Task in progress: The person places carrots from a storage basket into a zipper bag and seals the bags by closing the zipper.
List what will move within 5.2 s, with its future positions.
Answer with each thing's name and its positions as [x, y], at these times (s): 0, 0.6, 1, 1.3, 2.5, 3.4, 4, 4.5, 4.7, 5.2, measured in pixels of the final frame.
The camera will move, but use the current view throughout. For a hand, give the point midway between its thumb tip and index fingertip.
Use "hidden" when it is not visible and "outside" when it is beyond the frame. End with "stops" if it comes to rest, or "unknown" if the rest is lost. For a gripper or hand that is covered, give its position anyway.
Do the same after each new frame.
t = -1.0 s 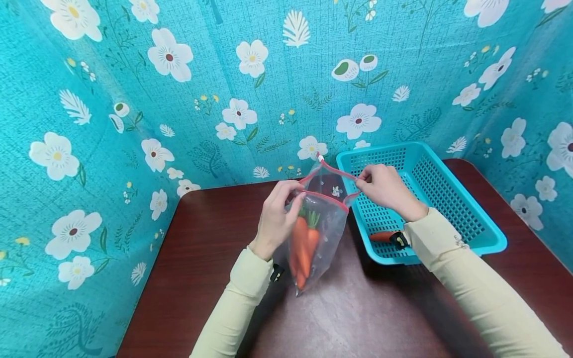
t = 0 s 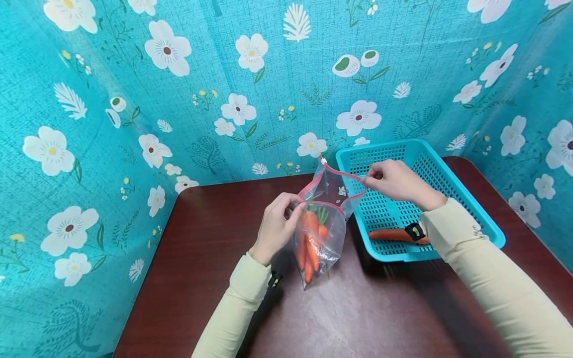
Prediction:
orange carrot with green leaves: [399, 235] [399, 235] [399, 235] [399, 235] [397, 231] [394, 217] [394, 216] [393, 214] [392, 212] [391, 206]
right hand: [370, 183] [375, 182] [384, 194] [391, 213] [407, 228] [401, 219] [397, 220] [393, 215] [392, 212] [391, 203]

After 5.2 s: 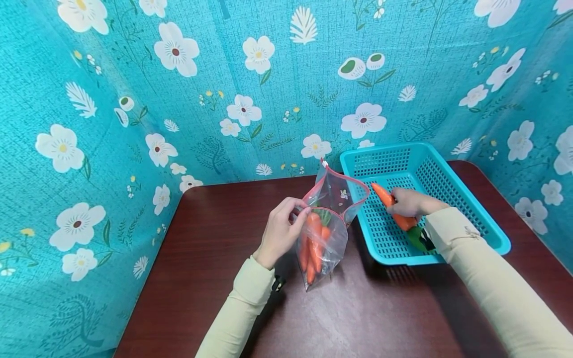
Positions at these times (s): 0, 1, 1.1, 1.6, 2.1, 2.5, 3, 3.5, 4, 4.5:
orange carrot with green leaves: [395, 209] [386, 187] [385, 184] [386, 171] [388, 163] [394, 153] [404, 142] [407, 133] [390, 133] [368, 145]
right hand: [394, 207] [388, 184] [389, 181] [391, 166] [392, 159] [398, 150] [407, 140] [408, 130] [391, 131] [370, 143]

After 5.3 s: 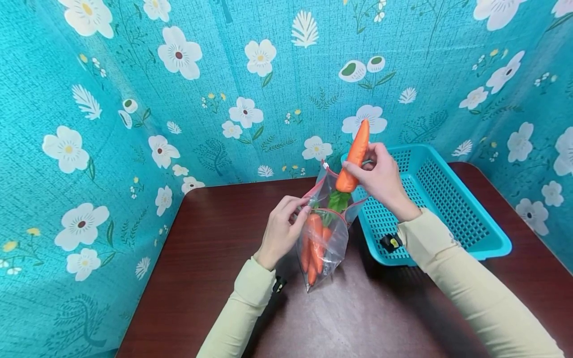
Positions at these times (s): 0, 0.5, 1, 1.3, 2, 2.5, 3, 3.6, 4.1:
clear zipper bag with pink zip and cartoon print: [325, 226] [323, 225] [322, 226] [319, 224] [323, 218] [303, 224] [279, 232] [283, 229] [285, 230]
orange carrot with green leaves: [355, 159] [327, 214] [326, 213] [326, 212] hidden hidden hidden hidden hidden
left hand: [314, 206] [311, 204] [309, 204] [307, 202] [336, 229] [285, 228] [246, 216] [238, 207] [232, 197]
right hand: [356, 158] [354, 166] [354, 181] [354, 191] [343, 189] [342, 191] [332, 198] [346, 201] [344, 194]

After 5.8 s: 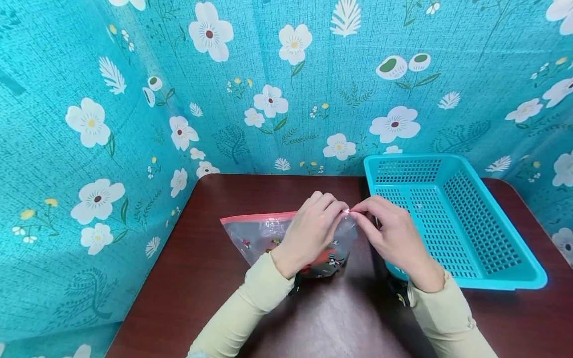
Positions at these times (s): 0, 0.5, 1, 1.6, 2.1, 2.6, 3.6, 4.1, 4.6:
clear zipper bag with pink zip and cartoon print: [288, 244] [290, 241] [290, 240] [292, 239] [298, 236] [305, 228] [310, 229] [314, 227] [317, 227]
left hand: [353, 214] [352, 207] [352, 206] [345, 204] [337, 199] [328, 193] [295, 196] [275, 196] [260, 199]
right hand: [357, 216] [356, 211] [356, 209] [359, 207] [364, 203] [369, 196] [378, 197] [382, 197] [387, 196]

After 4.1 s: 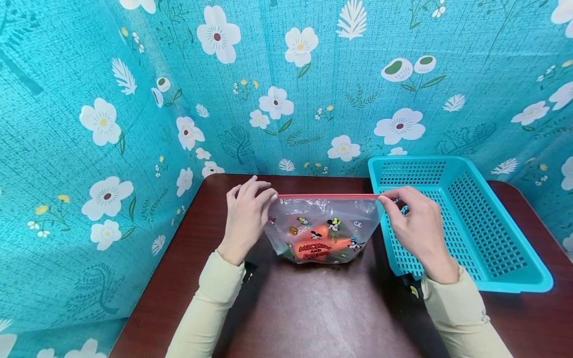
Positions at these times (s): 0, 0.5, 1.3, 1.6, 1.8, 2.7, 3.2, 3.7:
clear zipper bag with pink zip and cartoon print: [319, 227] [322, 227] [326, 226] [325, 225] [320, 218] [305, 235] [308, 232] hidden
left hand: [281, 196] [266, 199] [284, 229] [286, 227] [280, 218] [269, 217] [272, 236] unknown
right hand: [387, 198] [391, 197] [397, 196] [392, 198] [380, 207] [357, 213] [350, 233] unknown

